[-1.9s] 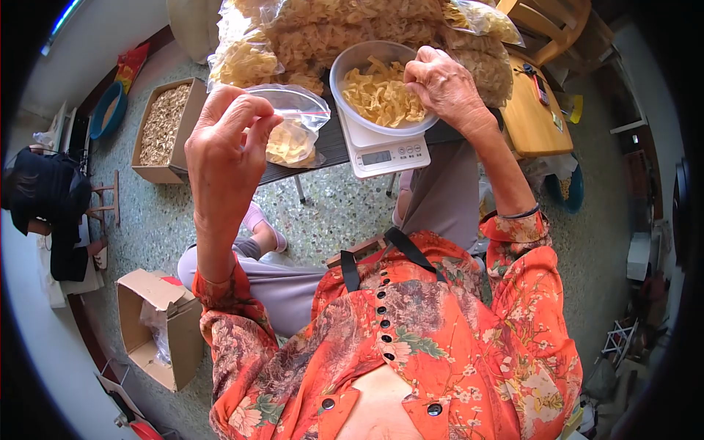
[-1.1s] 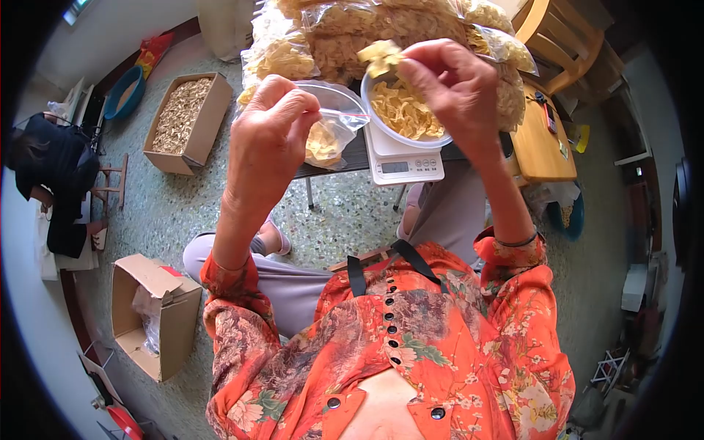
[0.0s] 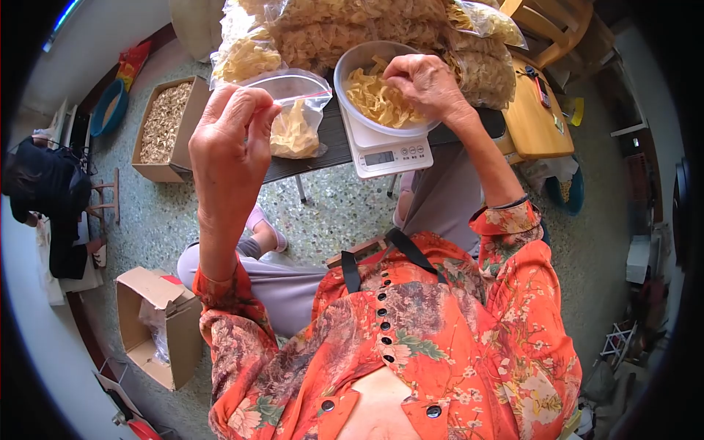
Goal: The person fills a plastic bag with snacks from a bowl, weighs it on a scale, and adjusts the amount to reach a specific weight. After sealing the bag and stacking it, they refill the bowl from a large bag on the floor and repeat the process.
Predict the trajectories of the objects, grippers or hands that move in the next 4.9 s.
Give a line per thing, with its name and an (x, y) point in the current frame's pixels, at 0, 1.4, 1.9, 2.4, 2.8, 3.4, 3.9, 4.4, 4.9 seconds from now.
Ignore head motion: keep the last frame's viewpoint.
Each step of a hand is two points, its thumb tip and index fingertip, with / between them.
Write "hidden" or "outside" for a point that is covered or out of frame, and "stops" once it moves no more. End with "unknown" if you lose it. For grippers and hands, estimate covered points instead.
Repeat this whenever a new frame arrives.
clear zip-top plastic bag: (295, 117) (294, 125) (300, 127) (292, 130) stops
pinch of yellow snack strips: hidden (395, 99) (388, 52) hidden hidden hidden hidden hidden hidden
pinch of yellow snack strips: hidden hidden hidden hidden hidden (403, 106) (297, 76) hidden hidden
right hand: (391, 81)/(388, 74) (404, 94)/(399, 89) (407, 53)/(407, 40) (352, 61)/(352, 57) (387, 120)/(388, 113) (412, 94)/(406, 92) (320, 63)/(308, 58) (385, 71)/(381, 63) (375, 83)/(377, 73)

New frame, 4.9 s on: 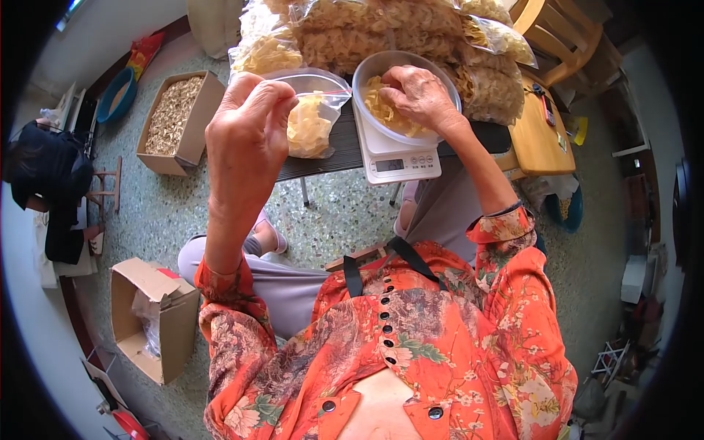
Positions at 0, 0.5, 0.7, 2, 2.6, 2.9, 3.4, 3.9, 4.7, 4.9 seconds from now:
clear zip-top plastic bag: (312, 117) (315, 115) (314, 117) (295, 128) (298, 122) (300, 124) (302, 129) (305, 122) stops
pinch of yellow snack strips: hidden (404, 80) (407, 65) hidden hidden hidden hidden hidden hidden hidden
left hand: (290, 101)/(290, 94) (294, 96)/(293, 90) (296, 96)/(294, 90) (267, 95)/(266, 92) (262, 110)/(259, 104) (274, 124)/(267, 116) (279, 122)/(273, 116) (273, 114)/(271, 106) (279, 107)/(280, 99) (280, 103)/(278, 96)
right hand: (387, 88)/(390, 79) (405, 72)/(407, 69) (411, 56)/(412, 54) (323, 116)/(312, 91) (311, 90)/(313, 90) (327, 87)/(316, 86) (324, 129)/(302, 114) (422, 93)/(427, 87) (428, 72)/(429, 73) (431, 63)/(431, 61)

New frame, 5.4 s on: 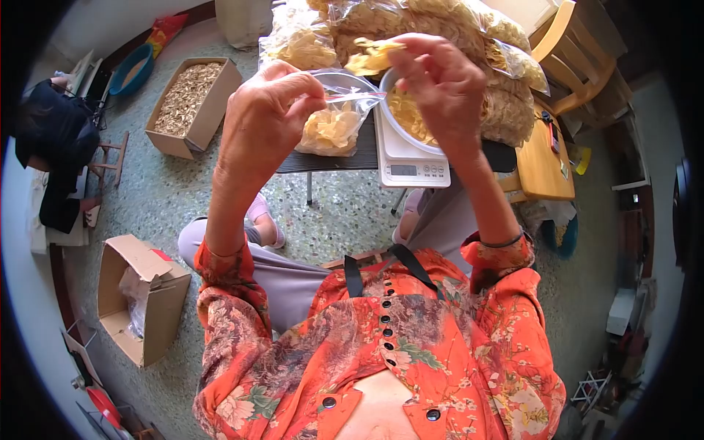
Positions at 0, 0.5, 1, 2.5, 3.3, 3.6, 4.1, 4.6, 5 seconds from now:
pinch of yellow snack strips: hidden hidden hidden hidden hidden hidden (449, 124) (449, 97) (363, 57)
left hand: (320, 103)/(321, 95) (318, 104)/(317, 97) (321, 103)/(320, 94) (312, 105)/(312, 98) (305, 105)/(305, 97) (308, 105)/(306, 98) (308, 107)/(309, 103) (309, 106)/(310, 100) (312, 107)/(315, 100)
right hand: (388, 55)/(391, 44) (428, 68)/(426, 63) (420, 113)/(424, 102) (349, 121)/(334, 98) (346, 111)/(334, 88) (440, 62)/(438, 55) (463, 128)/(445, 120) (452, 103)/(450, 93) (367, 68)/(364, 46)

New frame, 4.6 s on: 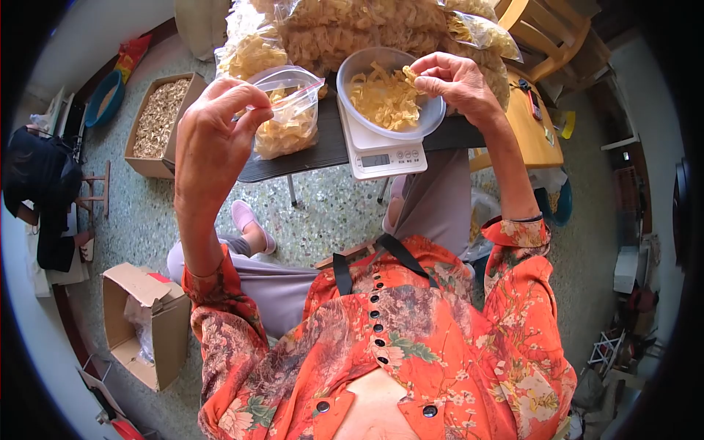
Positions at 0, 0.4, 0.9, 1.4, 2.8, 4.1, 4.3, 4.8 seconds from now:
clear zip-top plastic bag: (287, 114) (283, 116) (279, 119) (287, 114) (271, 119) (278, 119) (282, 115) (285, 113)
pinch of yellow snack strips: (410, 77) (304, 52) hidden hidden hidden hidden hidden hidden
left hand: (261, 112)/(261, 106) (263, 114)/(264, 106) (264, 111)/(262, 105) (268, 111)/(266, 105) (260, 110)/(258, 104) (249, 111)/(244, 104) (252, 108)/(248, 102) (256, 111)/(252, 104)
right hand: (414, 83)/(411, 74) (309, 63)/(304, 42) (404, 84)/(400, 76) (419, 96)/(411, 92) (296, 101)/(274, 87) (288, 118)/(282, 96) (344, 60)/(344, 49) (359, 89)/(365, 83)

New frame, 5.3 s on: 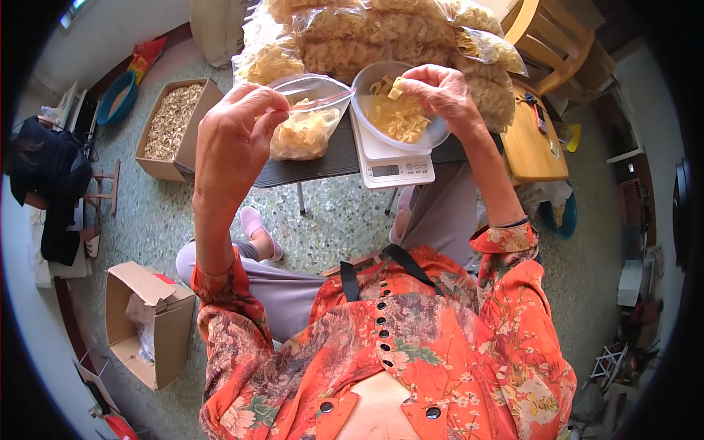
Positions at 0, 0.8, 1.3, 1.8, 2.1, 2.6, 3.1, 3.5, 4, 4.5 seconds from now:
clear zip-top plastic bag: (305, 119) (292, 119) (307, 118) (305, 117) (304, 117) (305, 118) (294, 124) (288, 131) (288, 129) (294, 123)
pinch of yellow snack strips: hidden hidden hidden (399, 123) (411, 94) (389, 42) (300, 106) hidden hidden hidden
left hand: (282, 114)/(280, 106) (276, 110)/(275, 105) (287, 114)/(283, 108) (282, 115)/(280, 107) (281, 114)/(280, 107) (285, 115)/(285, 107) (275, 114)/(273, 107) (277, 113)/(270, 106) (264, 97)/(258, 95) (266, 100)/(260, 97)
right hand: (400, 85)/(402, 81) (356, 60)/(353, 55) (409, 116)/(404, 106) (399, 115)/(400, 109) (414, 92)/(415, 89) (395, 60)/(402, 44) (316, 89)/(307, 79) (298, 154)/(281, 112) (314, 104)/(311, 89) (421, 93)/(418, 87)

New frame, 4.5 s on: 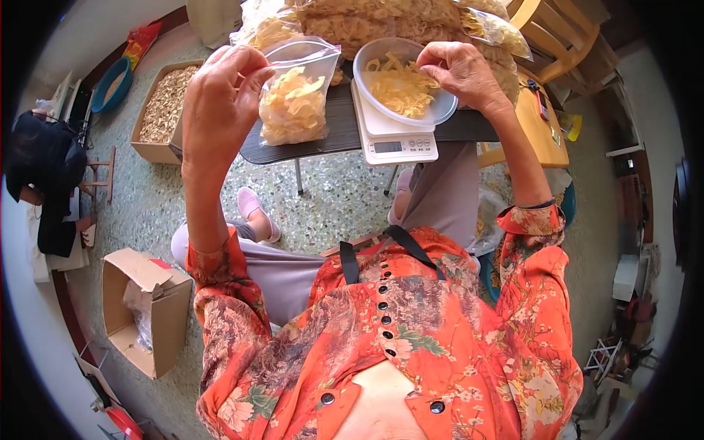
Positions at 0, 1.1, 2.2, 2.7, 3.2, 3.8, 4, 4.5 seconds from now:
pinch of yellow snack strips: hidden hidden hidden hidden hidden (414, 78) (420, 66) (354, 15)
left hand: (265, 70)/(259, 68) (283, 78)/(284, 71) (286, 82)/(287, 77) (279, 80)/(277, 75) (278, 83)/(277, 77) (281, 80)/(278, 73) (277, 82)/(278, 75) (289, 80)/(292, 75)
right hand: (426, 69)/(424, 63) (420, 44)/(414, 41) (314, 56)/(321, 54) (324, 58)/(298, 59) (427, 111)/(422, 92) (415, 74)/(416, 71) (423, 64)/(421, 64) (367, 12)/(364, 8)

